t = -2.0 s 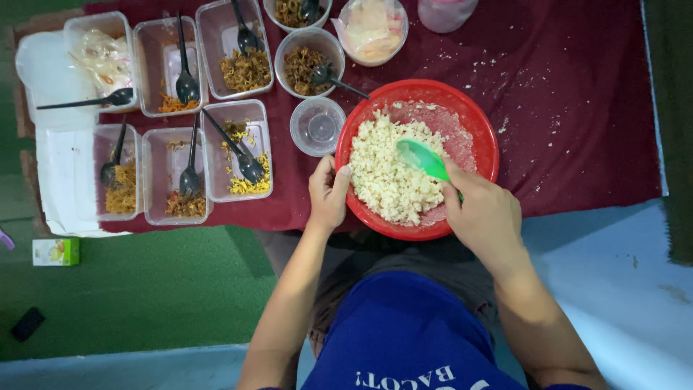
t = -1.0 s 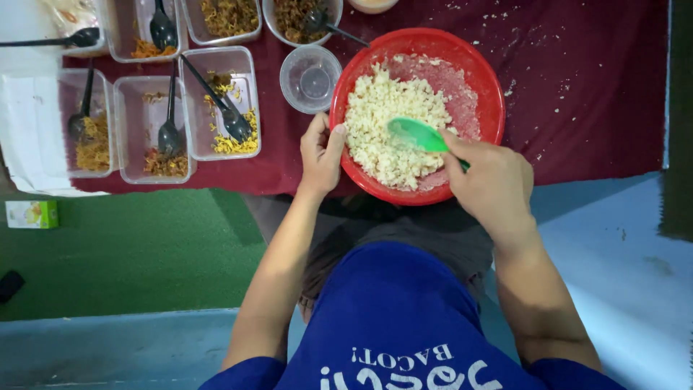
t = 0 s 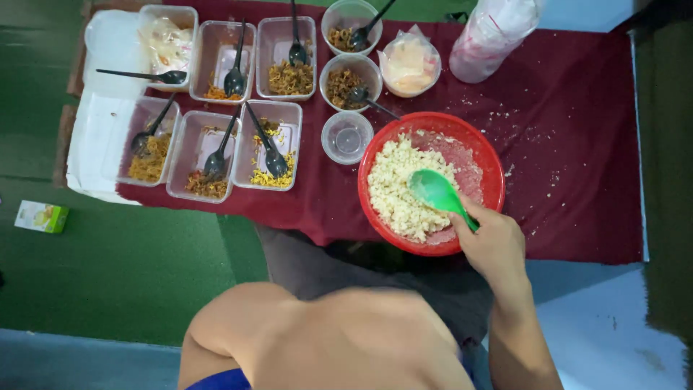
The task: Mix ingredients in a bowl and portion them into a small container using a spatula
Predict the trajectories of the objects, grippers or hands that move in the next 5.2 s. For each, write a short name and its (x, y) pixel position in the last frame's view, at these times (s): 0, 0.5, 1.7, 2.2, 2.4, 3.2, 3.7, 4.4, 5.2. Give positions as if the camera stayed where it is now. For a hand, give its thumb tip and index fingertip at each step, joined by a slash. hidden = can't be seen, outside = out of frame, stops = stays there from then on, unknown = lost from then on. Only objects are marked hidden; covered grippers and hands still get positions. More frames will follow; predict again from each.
green plastic spatula: (440, 194) (439, 194) (469, 170) (458, 169) (437, 174) (425, 144) (426, 158) (459, 150) (452, 173)
left hand: (389, 337)/(394, 343) (375, 248)/(384, 257) (382, 211)/(360, 193) (369, 187)/(367, 191) (364, 187)/(365, 195) (366, 196)/(362, 194) (362, 194)/(364, 196) stops
right hand: (453, 215)/(459, 196) (455, 216)/(459, 196) (485, 200)/(486, 174) (473, 205)/(471, 175) (458, 213)/(452, 190) (457, 173)/(437, 148) (457, 189)/(439, 166) (480, 189)/(475, 155) (477, 209)/(471, 187)

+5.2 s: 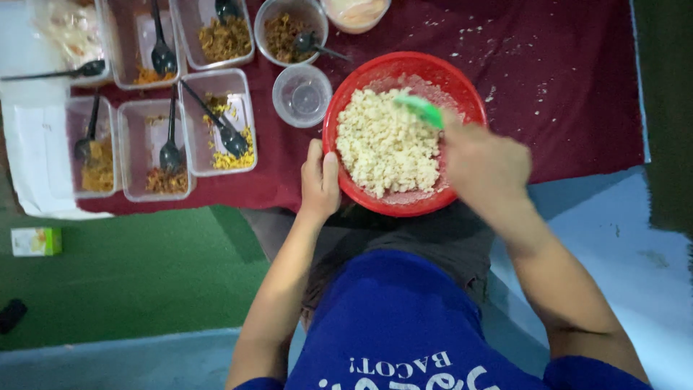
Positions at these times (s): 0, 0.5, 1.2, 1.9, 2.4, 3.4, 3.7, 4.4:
green plastic spatula: (424, 110) (441, 130) (420, 137) (437, 138) (429, 118) (412, 104) (415, 130) (408, 134)
red mixing bowl with white mixture: (404, 133) (402, 136) (404, 133) (415, 140) (410, 148) (401, 152) stops
right hand: (458, 147)/(448, 122) (479, 137)/(469, 142) (427, 141)/(424, 151) (445, 144)/(433, 141) (466, 150)/(448, 125) (444, 123)/(437, 102) (441, 132)/(442, 136) (419, 140)/(417, 145)

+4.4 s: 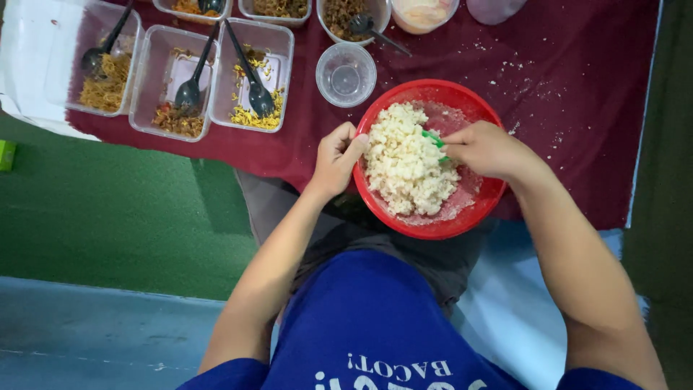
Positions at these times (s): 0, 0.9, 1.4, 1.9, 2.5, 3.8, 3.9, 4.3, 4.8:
green plastic spatula: (435, 142) (443, 108) (459, 144) (462, 132) (452, 133) (449, 139) (448, 140) (449, 139) (457, 134)
red mixing bowl with white mixture: (430, 158) (428, 159) (429, 165) (426, 168) (434, 166) (432, 170) (432, 172) (431, 170) (440, 158)
left hand: (365, 135)/(361, 149) (362, 133)/(356, 149) (361, 139)/(355, 155) (359, 139)/(357, 156) (367, 136)/(356, 156) (364, 136)/(353, 156) (363, 138)/(352, 158) (374, 161)/(361, 164) (379, 155)/(366, 163)
right hand: (445, 151)/(440, 155) (482, 146)/(469, 114) (484, 173)/(479, 157) (482, 168)/(478, 141) (477, 169)/(474, 136) (462, 168)/(468, 138) (460, 168)/(467, 139) (465, 166)/(467, 144) (470, 165)/(474, 138)

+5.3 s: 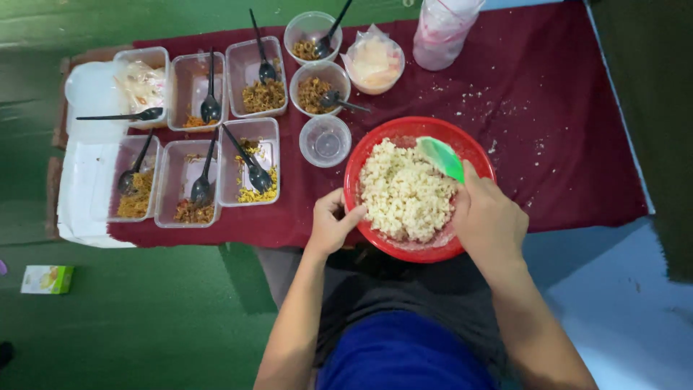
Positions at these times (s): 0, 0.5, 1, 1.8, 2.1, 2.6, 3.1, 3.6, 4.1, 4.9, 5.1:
green plastic spatula: (444, 158) (421, 171) (415, 175) (424, 159) (419, 136) (423, 166) (435, 145) (424, 150) (418, 161) (411, 148) (420, 157)
left hand: (367, 207)/(353, 215) (360, 201)/(349, 202) (356, 198)/(349, 206) (354, 195)/(348, 199) (346, 192)/(345, 199) stops
right hand: (462, 190)/(463, 163) (443, 193)/(436, 178) (440, 195)/(430, 188) (447, 181)/(439, 158) (445, 160)/(435, 136) (448, 186)/(440, 169) (459, 174)/(456, 146) (450, 182)/(444, 152) (443, 192)/(434, 166) (434, 171)/(423, 146) (444, 178)/(435, 157)

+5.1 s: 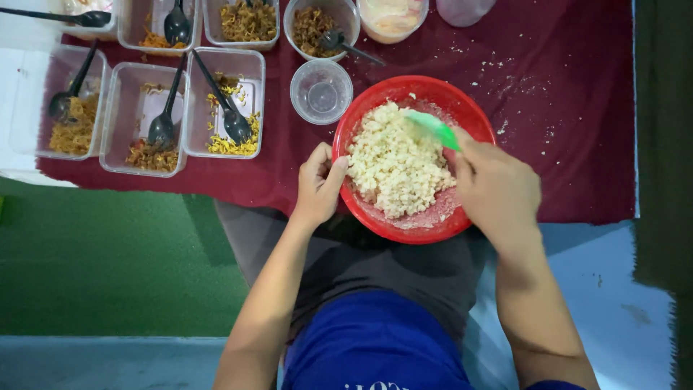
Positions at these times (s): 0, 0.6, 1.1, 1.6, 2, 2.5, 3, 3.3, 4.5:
green plastic spatula: (436, 130) (430, 143) (440, 138) (426, 146) (423, 148) (433, 137) (427, 131) (429, 129) (421, 139)
right hand: (459, 159)/(454, 133) (451, 179)/(446, 147) (459, 173)/(456, 144) (445, 175)/(443, 153) (438, 174)/(436, 151) (451, 169)/(449, 137) (447, 164)/(446, 141) (443, 162)/(442, 136) (442, 167)/(436, 137)

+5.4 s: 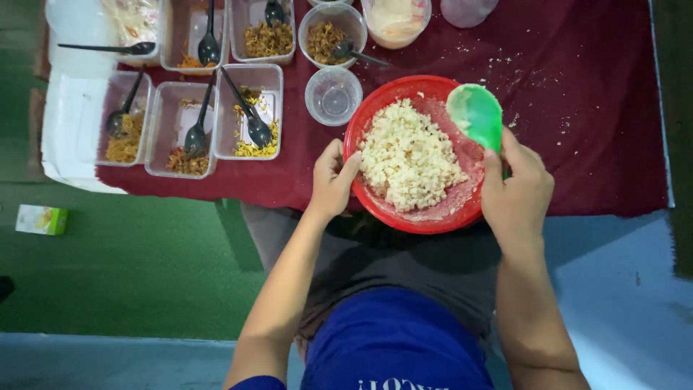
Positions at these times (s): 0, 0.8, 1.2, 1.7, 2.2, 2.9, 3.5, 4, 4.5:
green plastic spatula: (479, 118) (571, 74) (534, 112) (521, 142) (472, 147) (480, 142) (413, 139) (382, 136) (407, 144)
red mixing bowl with white mixture: (422, 154) (502, 125) stops
small clear round plastic cup: (334, 95) (334, 95) (338, 94) (366, 141) (361, 142) (361, 142) (366, 148) stops
left hand: (355, 154)/(351, 162) (437, 148)/(423, 160) (373, 109)/(325, 71) (388, 164)/(362, 116) (440, 180)/(424, 153) (433, 183)/(425, 162) (385, 178)/(349, 125) (381, 179)/(356, 137) (381, 178)/(354, 137)
right hand: (491, 151)/(499, 124) (580, 112)/(577, 84) (556, 141)/(564, 110) (539, 171)/(547, 145) (489, 176)/(494, 148) (501, 156)/(501, 144) (438, 168)/(428, 142) (408, 169)/(399, 139) (428, 178)/(422, 146)

